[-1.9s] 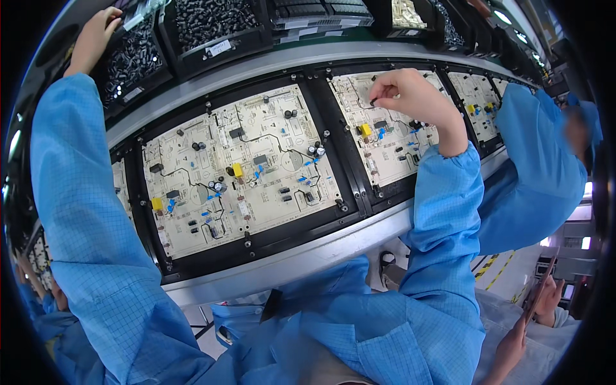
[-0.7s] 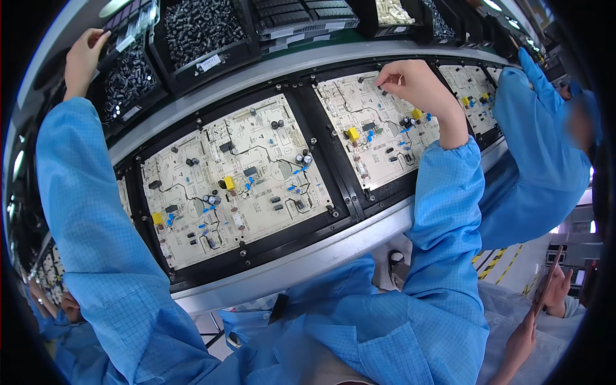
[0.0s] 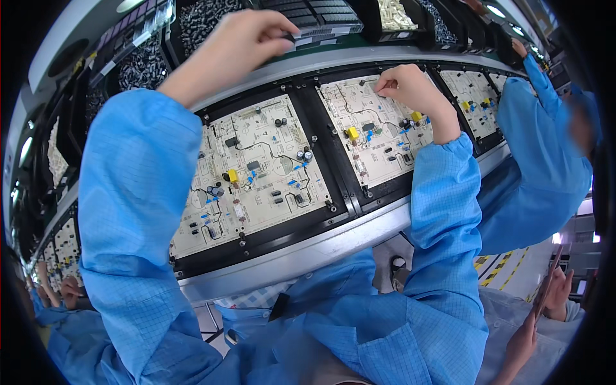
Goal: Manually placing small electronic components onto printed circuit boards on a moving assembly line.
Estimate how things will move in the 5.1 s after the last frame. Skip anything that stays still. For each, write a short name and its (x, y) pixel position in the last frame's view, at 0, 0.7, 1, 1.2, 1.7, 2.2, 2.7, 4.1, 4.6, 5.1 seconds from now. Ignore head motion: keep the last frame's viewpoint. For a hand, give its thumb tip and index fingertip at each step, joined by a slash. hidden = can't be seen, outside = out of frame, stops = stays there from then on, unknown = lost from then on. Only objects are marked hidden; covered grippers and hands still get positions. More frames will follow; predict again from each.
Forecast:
black rectangular component: (288, 38) (342, 97) (343, 103) (342, 103) (342, 105) hidden hidden hidden (340, 106) (340, 106)
left hand: (286, 43)/(290, 30) (344, 94)/(343, 91) (345, 99)/(342, 97) (345, 99)/(339, 98) (346, 105)/(343, 98) (327, 103)/(324, 95) (141, 181)/(148, 171) (196, 151)/(198, 143) (161, 173)/(169, 172) (152, 176)/(167, 171)
right hand: (382, 92)/(378, 87) (378, 84)/(377, 81) (380, 78)/(378, 74) (380, 78)/(377, 74) (357, 46)/(350, 38) (174, 54)/(172, 53) (178, 59)/(177, 60) (194, 55)/(197, 53) (146, 63)/(149, 60) (147, 25)/(146, 30)

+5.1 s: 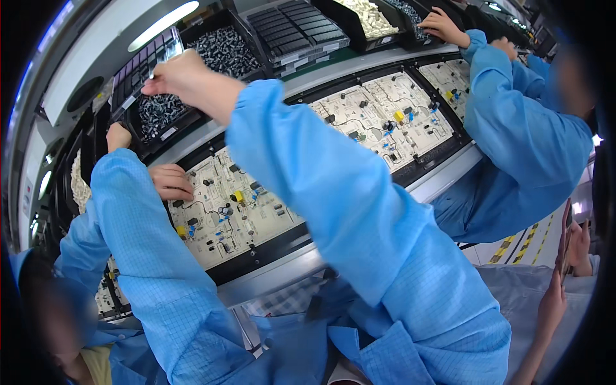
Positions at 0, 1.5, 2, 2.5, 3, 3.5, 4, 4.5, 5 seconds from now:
small black capacitor: hidden hidden hidden (274, 102) (303, 106) hidden hidden hidden (332, 292)
left hand: (175, 200)/(188, 195) (123, 84)/(117, 92) (243, 78)/(258, 62) (269, 102)/(270, 98) (305, 109)/(304, 105) (336, 121)/(334, 115) (233, 207)/(228, 202) (227, 213)/(225, 209) (284, 328)/(282, 329)
right hand: (153, 71)/(153, 75) (450, 125)/(449, 115) (444, 133)/(442, 125) (445, 132)/(444, 124) (444, 131)/(444, 123) (447, 130)/(447, 121) (463, 119)/(463, 113) (465, 120)/(462, 116) (473, 118)/(470, 113)

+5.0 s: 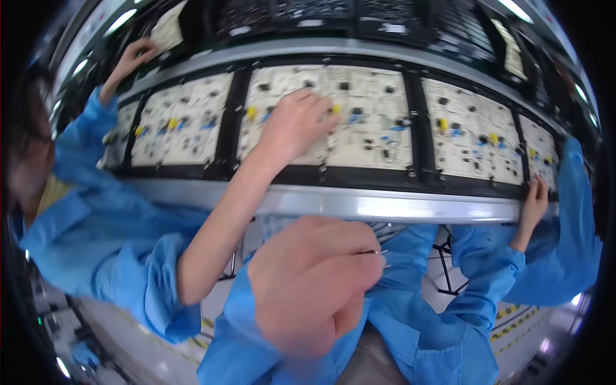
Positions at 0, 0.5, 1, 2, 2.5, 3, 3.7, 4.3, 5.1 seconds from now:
small black capacitor: (372, 252) (401, 368) hidden hidden hidden hidden (450, 75) (472, 119) hidden
left hand: (299, 268)/(299, 267) (377, 295)/(357, 285) (403, 301)/(419, 300) (405, 200)/(403, 191) (398, 212)/(407, 194) (401, 200)/(408, 188) (454, 81)/(453, 76) (471, 123)/(474, 116) (470, 125)/(474, 115)
right hand: (534, 181)/(534, 176) (532, 176)/(532, 170) (536, 175)/(536, 168) (327, 1)/outside (310, 3)/(307, 2) outside (510, 88)/(509, 82) (507, 91)/(509, 90) (508, 93)/(512, 91)

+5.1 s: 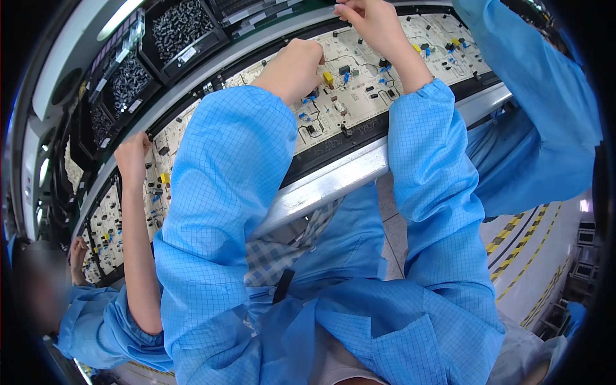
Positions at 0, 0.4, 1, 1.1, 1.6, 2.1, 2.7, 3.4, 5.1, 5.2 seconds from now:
black cylindrical capacitor: hidden hidden hidden hidden hidden (176, 32) outside (321, 29) stops
left hand: (315, 76)/(317, 61) (324, 74)/(327, 61) (317, 74)/(320, 68) (304, 79)/(307, 72) (219, 130)/(218, 131) (81, 135)/(84, 140) (101, 98)/(104, 104) (137, 70)/(131, 70) (110, 54)/(106, 55) (126, 44)/(125, 44)
right hand: (341, 7)/(347, 1) outside (182, 16)/(183, 9) (139, 44)/(139, 36) (156, 31)/(156, 24) (184, 28)/(181, 27) outside (345, 26)/(344, 24) (352, 47)/(347, 42) (365, 48)/(359, 43)

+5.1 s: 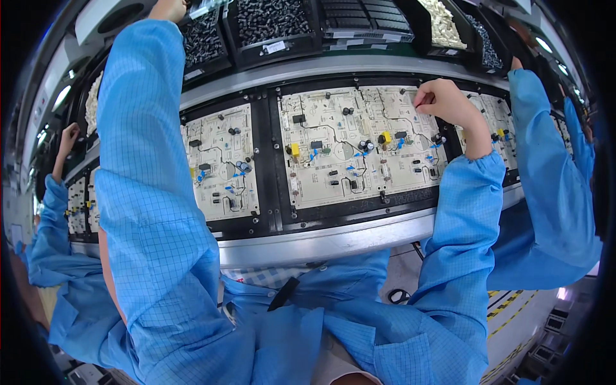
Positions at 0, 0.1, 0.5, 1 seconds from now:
left hand: (175, 8)/(169, 7) (195, 5)/(194, 4) outside outside

